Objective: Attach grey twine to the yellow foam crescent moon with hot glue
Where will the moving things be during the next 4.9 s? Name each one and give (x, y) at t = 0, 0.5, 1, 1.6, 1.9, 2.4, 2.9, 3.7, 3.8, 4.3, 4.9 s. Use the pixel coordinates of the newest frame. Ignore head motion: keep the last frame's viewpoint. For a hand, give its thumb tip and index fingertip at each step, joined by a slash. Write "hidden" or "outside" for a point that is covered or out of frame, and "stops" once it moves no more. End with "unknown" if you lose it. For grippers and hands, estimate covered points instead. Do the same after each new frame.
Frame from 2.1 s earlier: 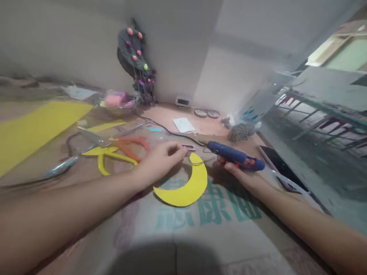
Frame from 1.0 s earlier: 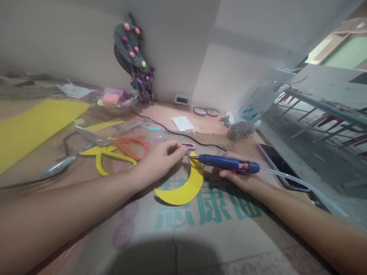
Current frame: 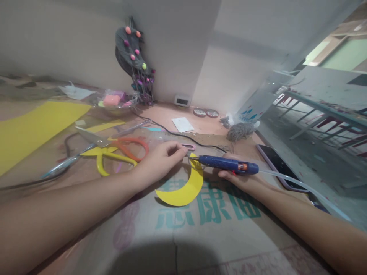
yellow foam crescent moon: (192, 190) (192, 190) (192, 190) (192, 192) (194, 189) (196, 192) (195, 193) (195, 193) (196, 195) (198, 203) (197, 205)
blue hot glue gun: (227, 164) (227, 162) (227, 162) (227, 161) (231, 154) (230, 119) (218, 118) (202, 118) stops
grey twine strand: (196, 167) (196, 167) (197, 167) (197, 168) (199, 169) (201, 170) (202, 171) (201, 163) (201, 160) stops
left hand: (188, 149)/(183, 160) (188, 150)/(183, 160) (188, 149)/(183, 160) (188, 150)/(184, 160) (190, 150)/(185, 160) (191, 152)/(185, 161) (191, 153)/(185, 163) (190, 153)/(184, 163) (191, 155)/(185, 164) (192, 159)/(187, 167) (193, 162)/(187, 170)
right hand: (214, 173)/(219, 171) (216, 169)/(223, 171) (216, 169)/(223, 170) (215, 168)/(224, 169) (222, 160)/(223, 161) (222, 127)/(218, 129) unknown

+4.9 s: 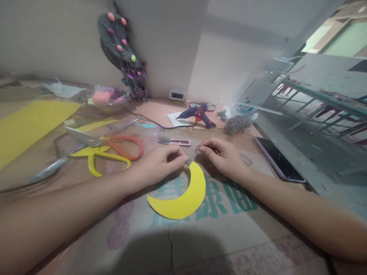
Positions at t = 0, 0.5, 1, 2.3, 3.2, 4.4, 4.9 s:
yellow foam crescent moon: (193, 201) (194, 205) (197, 203) (196, 200) (197, 201) (196, 183) (195, 185)
grey twine strand: (196, 154) (196, 156) (199, 156) (194, 151) (193, 152) (188, 149) (188, 149)
left hand: (188, 158)/(182, 166) (189, 161)/(183, 170) (190, 158)/(184, 168) (188, 157)/(183, 167) (189, 158)/(185, 168) (185, 152)/(190, 144) (184, 152)/(188, 147)
right hand: (201, 148)/(199, 151) (200, 147)/(198, 150) (203, 146)/(195, 143) (197, 156)/(196, 159) (198, 154)/(196, 160) (198, 152)/(202, 162) (197, 154)/(201, 163)

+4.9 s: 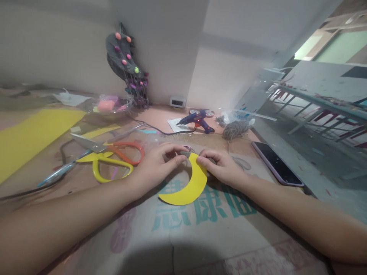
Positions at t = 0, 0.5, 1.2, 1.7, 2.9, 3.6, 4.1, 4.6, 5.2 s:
yellow foam crescent moon: (195, 189) (194, 187) (193, 189) (192, 182) (192, 181) (195, 185) (198, 201) (198, 207) (195, 201)
small pink thread snips: (185, 148) (185, 148) (185, 148) (185, 148) (185, 148) (185, 148) (176, 147) (189, 153) (207, 147)
grey twine strand: (188, 154) (188, 153) (187, 154) (183, 153) (182, 152) (185, 154) (191, 164) (193, 166) (191, 163)
left hand: (185, 157)/(188, 152) (184, 156)/(186, 155) (183, 151)/(184, 159) (180, 147)/(181, 153) (180, 149)/(184, 149) (183, 151)/(185, 153) (190, 163)/(186, 171) (189, 166)/(186, 173) (187, 162)/(185, 169)
right hand: (196, 159)/(200, 168) (196, 160)/(201, 169) (196, 160)/(201, 169) (196, 163)/(199, 168) (196, 161)/(200, 169) (197, 160)/(202, 168) (194, 158)/(184, 151) (193, 160)/(190, 154) (209, 148)/(198, 142)

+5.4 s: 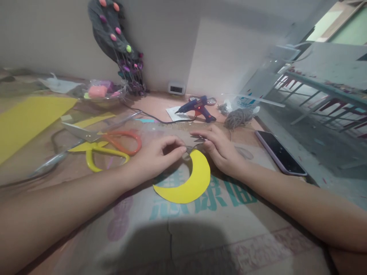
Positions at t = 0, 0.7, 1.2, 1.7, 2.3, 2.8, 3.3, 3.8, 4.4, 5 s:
yellow foam crescent moon: (196, 186) (194, 192) (198, 185) (187, 183) (188, 182) (184, 187) (184, 189) stops
small pink thread snips: (201, 140) (233, 109) (208, 153) (205, 157) (204, 157) (206, 142) (194, 152) stops
grey twine strand: (190, 149) (190, 154) (192, 148) (192, 148) (191, 150) (188, 151) (186, 155) stops
right hand: (206, 142)/(192, 134) (231, 112)/(221, 112) (200, 154)/(203, 156) (199, 159)/(198, 163) (198, 159)/(198, 163) (208, 148)/(197, 140) (197, 155)/(192, 146) stops

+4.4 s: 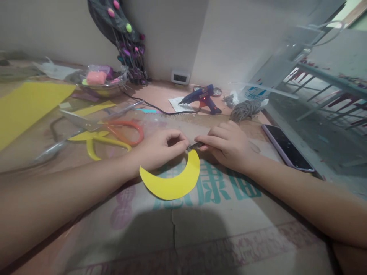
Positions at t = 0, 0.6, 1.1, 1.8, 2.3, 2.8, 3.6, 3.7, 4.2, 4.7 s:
small pink thread snips: (197, 145) (197, 145) (196, 146) (196, 146) (195, 148) (198, 144) (196, 148) (196, 148) (205, 135) (220, 121)
right hand: (200, 148)/(197, 141) (201, 149)/(196, 140) (199, 150)/(196, 142) (201, 149)/(196, 141) (199, 152)/(198, 143) (203, 148)/(198, 140) (199, 150)/(198, 143) (199, 150)/(198, 143) (205, 141)/(200, 133) (222, 128)/(210, 121)

